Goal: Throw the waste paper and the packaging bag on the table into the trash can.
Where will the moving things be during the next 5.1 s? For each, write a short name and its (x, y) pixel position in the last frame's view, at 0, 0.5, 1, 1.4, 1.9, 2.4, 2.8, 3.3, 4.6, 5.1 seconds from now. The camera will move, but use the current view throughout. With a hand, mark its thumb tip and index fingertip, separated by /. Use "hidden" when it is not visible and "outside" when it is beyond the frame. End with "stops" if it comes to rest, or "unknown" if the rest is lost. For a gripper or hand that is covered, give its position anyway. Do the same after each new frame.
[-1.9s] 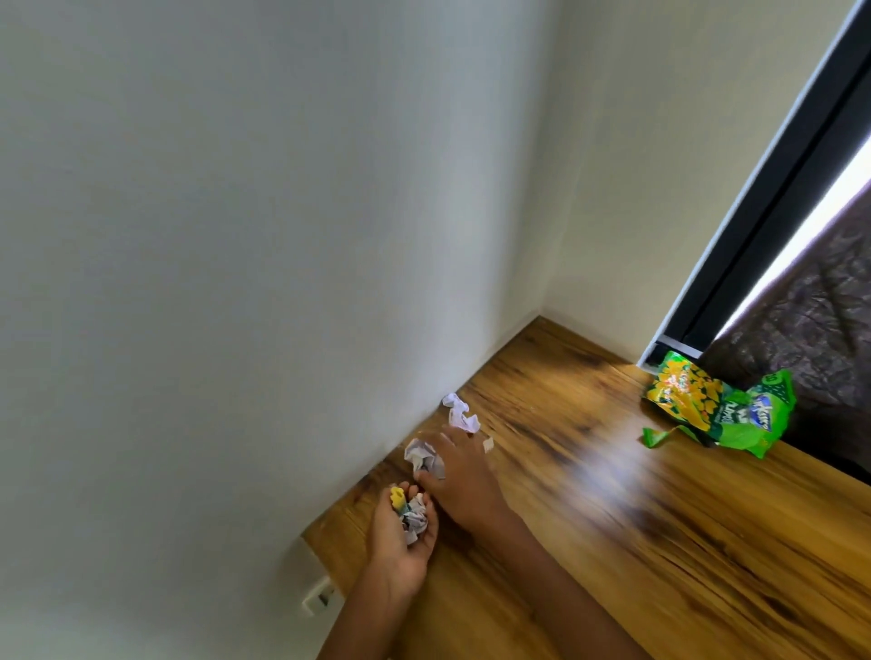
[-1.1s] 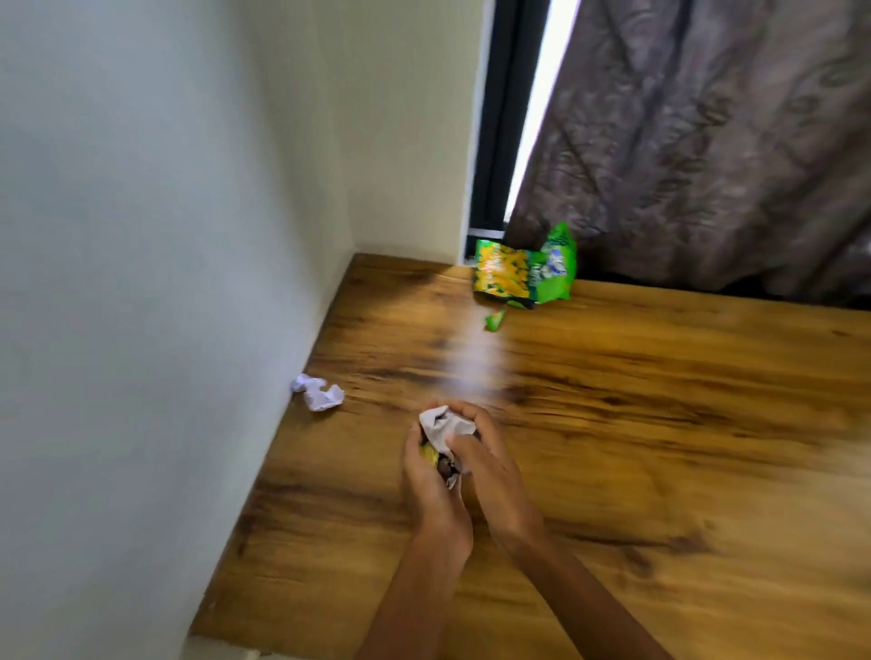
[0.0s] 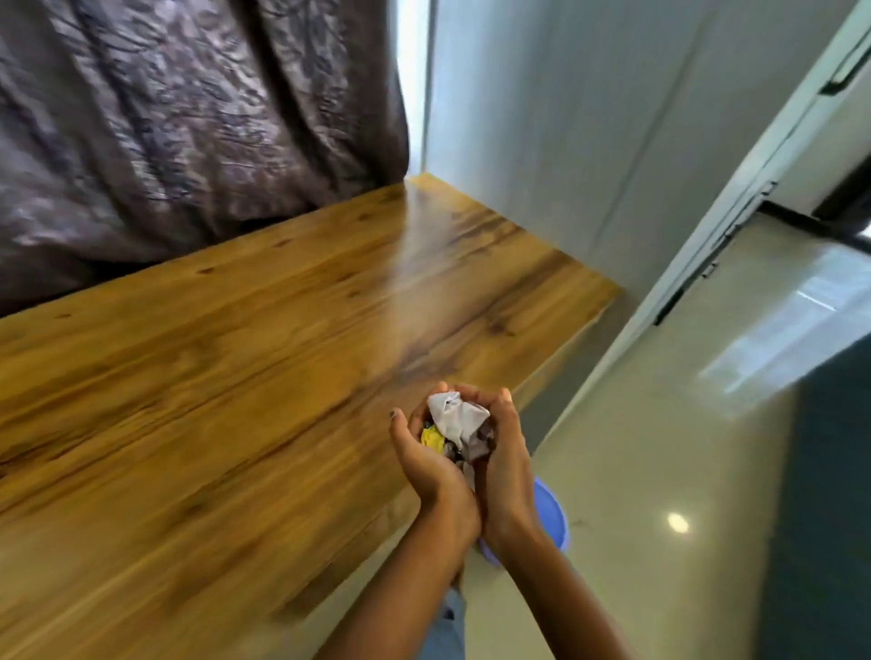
bunch of crumpled paper scraps: (457, 427) (567, 410) (555, 477) (544, 506) (509, 512) (509, 512) hidden hidden hidden hidden
left hand: (403, 406)/(449, 386) (552, 388)/(564, 372) (545, 447)/(564, 442) (526, 484)/(535, 497) (527, 485)/(535, 497) (517, 495)/(529, 489) (377, 655)/(399, 599) outside outside outside
right hand: (492, 391)/(447, 394) (564, 388)/(574, 373) (567, 464)/(561, 453) (550, 492)/(551, 480) (555, 486)/(550, 488) (542, 490)/(545, 488) (421, 576)/(423, 585) outside outside outside

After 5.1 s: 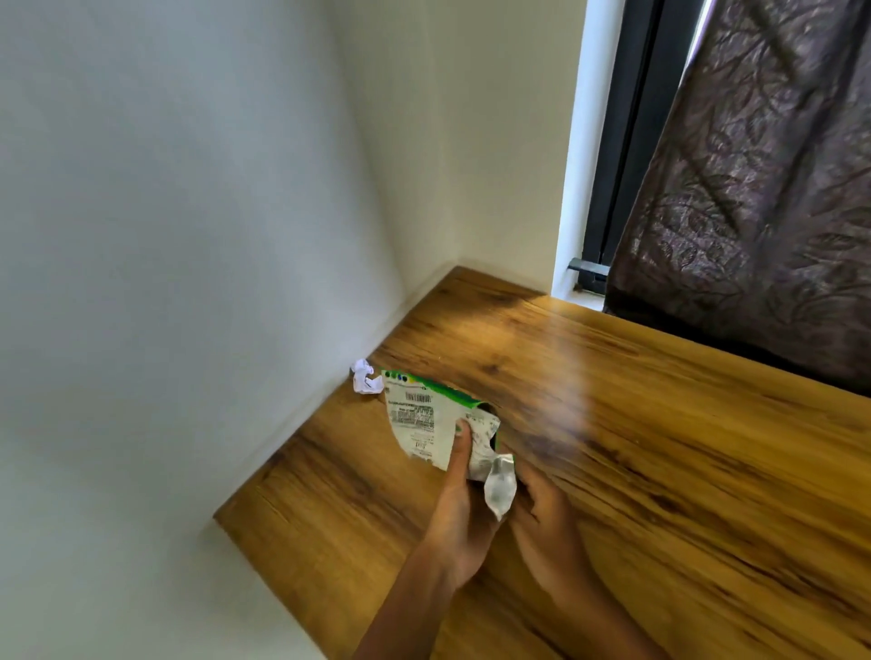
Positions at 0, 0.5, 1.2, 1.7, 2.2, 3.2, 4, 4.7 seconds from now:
green and yellow packaging bag: (444, 429) (448, 445) (405, 469) (402, 490) (356, 505) (385, 579) hidden hidden
left hand: (477, 426)/(512, 432) (459, 466)/(465, 450) (400, 482)/(418, 437) (396, 482)/(387, 446) (334, 507)/(318, 464) outside/(365, 560) unknown
right hand: (488, 479)/(476, 455) (483, 453)/(514, 379) (446, 495)/(412, 469) (431, 507)/(392, 492) (363, 400)/(350, 368) (365, 611)/(372, 535) unknown

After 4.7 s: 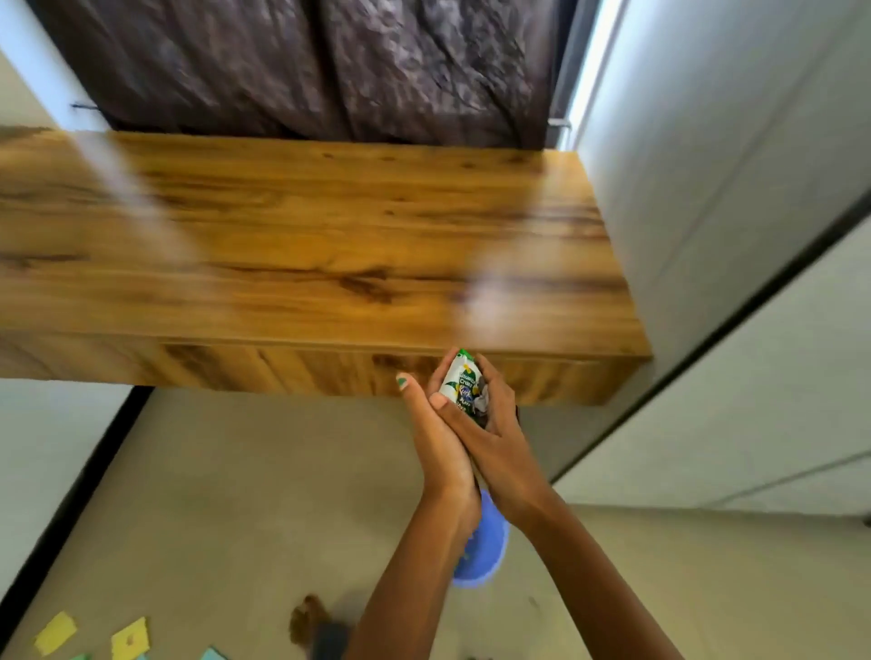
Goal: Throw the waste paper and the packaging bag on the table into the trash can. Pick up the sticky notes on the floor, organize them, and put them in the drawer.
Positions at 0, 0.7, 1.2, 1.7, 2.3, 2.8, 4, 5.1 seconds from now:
green and yellow packaging bag: (464, 385) (493, 527) (481, 535) (449, 530) (453, 540) (453, 540) hidden hidden
blue sticky note pad: (212, 655) (212, 655) (212, 655) (212, 655) (212, 655) (212, 655) (212, 655) outside
left hand: (408, 372)/(462, 350) (468, 519)/(486, 510) (454, 564)/(463, 566) (457, 554)/(454, 549) (451, 558)/(444, 546) (418, 604)/(406, 588) outside outside
right hand: (433, 400)/(469, 350) (485, 545)/(486, 518) (466, 546)/(476, 523) (458, 530)/(482, 514) (480, 547)/(476, 528) (459, 591)/(453, 572) outside outside

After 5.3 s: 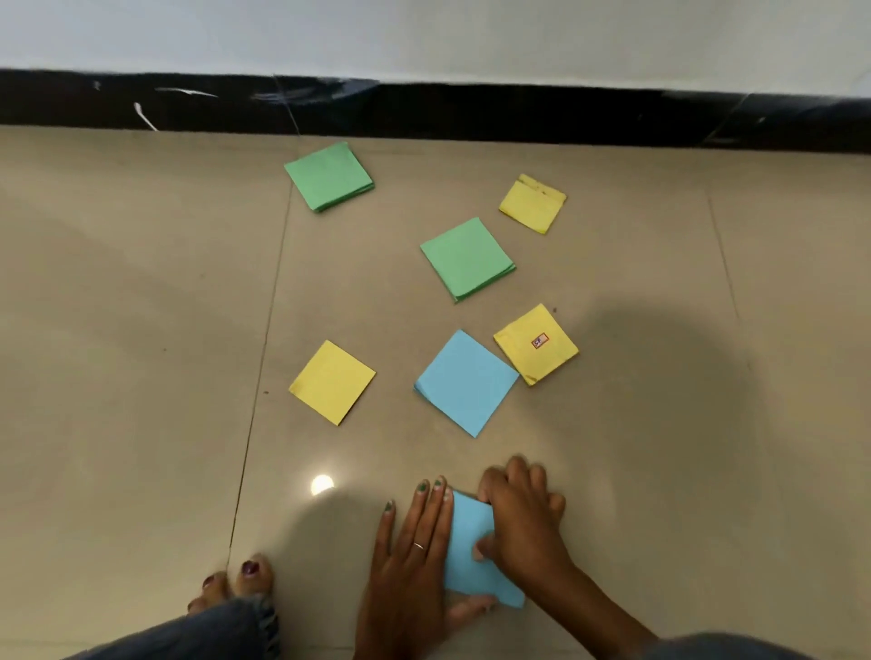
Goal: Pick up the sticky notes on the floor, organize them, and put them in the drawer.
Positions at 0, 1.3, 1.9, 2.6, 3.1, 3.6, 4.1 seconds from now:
blue sticky note pad: (475, 548) (461, 405) (426, 378) (350, 451) (237, 481) (287, 417) (328, 372)
blue sticky note pad: (467, 382) (467, 382) (481, 375) (381, 370) (301, 442) (320, 368) (395, 341)
yellow sticky note pad with red label: (536, 343) (533, 340) (423, 405) (359, 439) (255, 491) (300, 435) (340, 383)
plain yellow sticky note pad: (332, 382) (332, 382) (332, 382) (332, 382) (325, 377) (342, 390) (383, 364)
left hand: (498, 593)/(444, 493) (456, 383)/(457, 386) (427, 386)/(419, 381) (320, 406)/(359, 390) (291, 445)/(279, 449) (318, 377)/(342, 369) (381, 355)/(375, 355)
right hand: (470, 540)/(481, 497) (532, 344)/(560, 319) (481, 350)/(493, 331) (382, 357)/(392, 354) (329, 403)/(348, 346) (345, 379)/(362, 376) (478, 271)/(472, 262)

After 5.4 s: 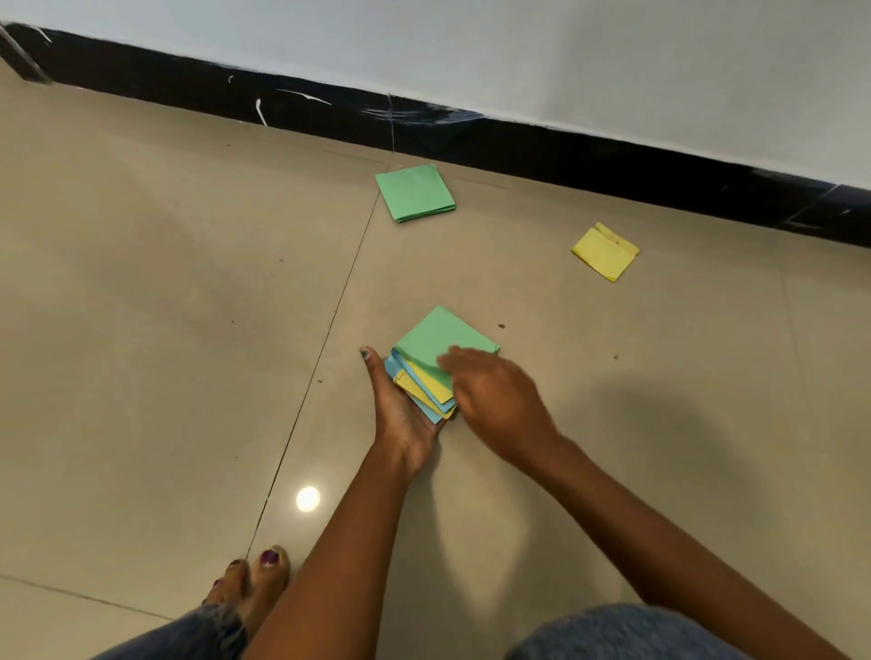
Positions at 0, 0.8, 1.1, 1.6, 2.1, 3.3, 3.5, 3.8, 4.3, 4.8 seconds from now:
blue sticky note pad: (425, 408) (396, 367) (396, 366) (433, 413) (397, 368) hidden hidden hidden hidden hidden
blue sticky note pad: (412, 377) (489, 375) (489, 376) (489, 375) (490, 375) hidden hidden hidden hidden hidden
green sticky note pad: (444, 344) (452, 350) (452, 350) (442, 324) (469, 344) (476, 334) (509, 309) (611, 232) hidden hidden
small yellow sticky note pad: (606, 252) (603, 247) (549, 261) (445, 353) (438, 362) hidden hidden hidden hidden hidden
green sticky note pad: (415, 193) (415, 193) (415, 193) (415, 193) (415, 193) (451, 358) (481, 352) (545, 291) hidden hidden
left hand: (371, 346)/(432, 340) (438, 359)/(437, 359) (438, 359)/(437, 357) (394, 343)/(437, 339) (437, 360)/(437, 356) (400, 335)/(440, 349) (478, 359)/(468, 353) (546, 294)/(521, 283) unknown
right hand: (463, 384)/(442, 361) (626, 273)/(624, 269) (589, 272)/(589, 267) (490, 342)/(476, 330) (434, 246)/(426, 238) (495, 399)/(474, 376) (517, 403)/(495, 358) (623, 304)/(632, 263) unknown

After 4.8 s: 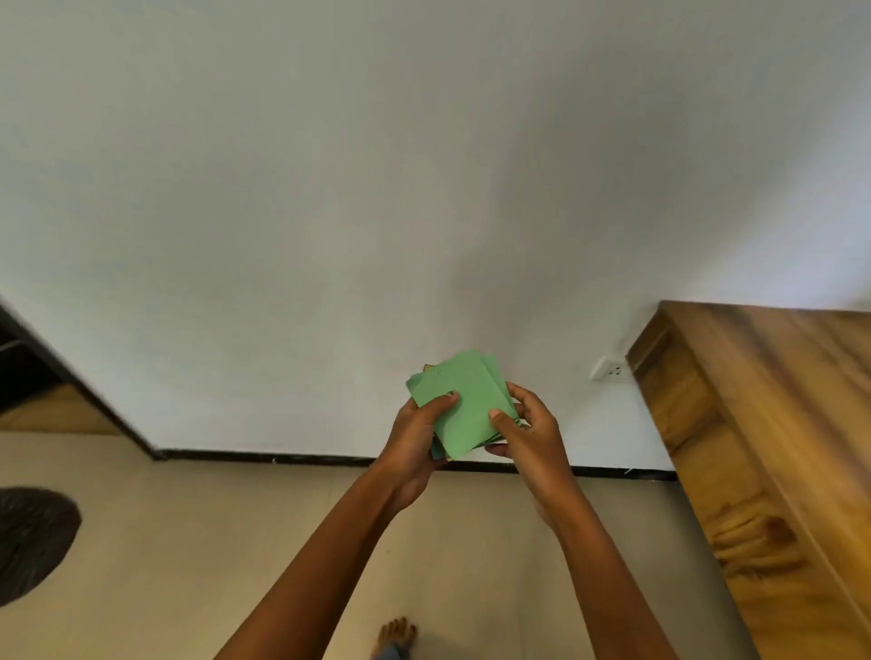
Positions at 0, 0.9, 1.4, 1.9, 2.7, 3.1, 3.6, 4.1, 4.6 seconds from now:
green sticky note pad: (460, 401) (800, 404) stops
wooden desk drawer: (742, 524) (742, 524) (742, 524) (742, 524) (735, 514) (701, 524) (662, 471) (627, 455) (636, 456)
left hand: (456, 395)/(458, 375) (772, 381)/(786, 381) (758, 385)/(770, 369) (723, 388)/(740, 376) (693, 396)/(719, 376) (698, 396)/(720, 378) (630, 408)/(670, 400) (618, 395)/(650, 396) (678, 389)/(706, 383)
right hand: (495, 410)/(498, 381) (822, 440)/(858, 445) (828, 437)/(849, 444) (751, 438)/(731, 430) (671, 482)/(694, 483) (626, 467)/(621, 457) (657, 414)/(655, 426) (612, 407)/(595, 415) (718, 406)/(713, 400)

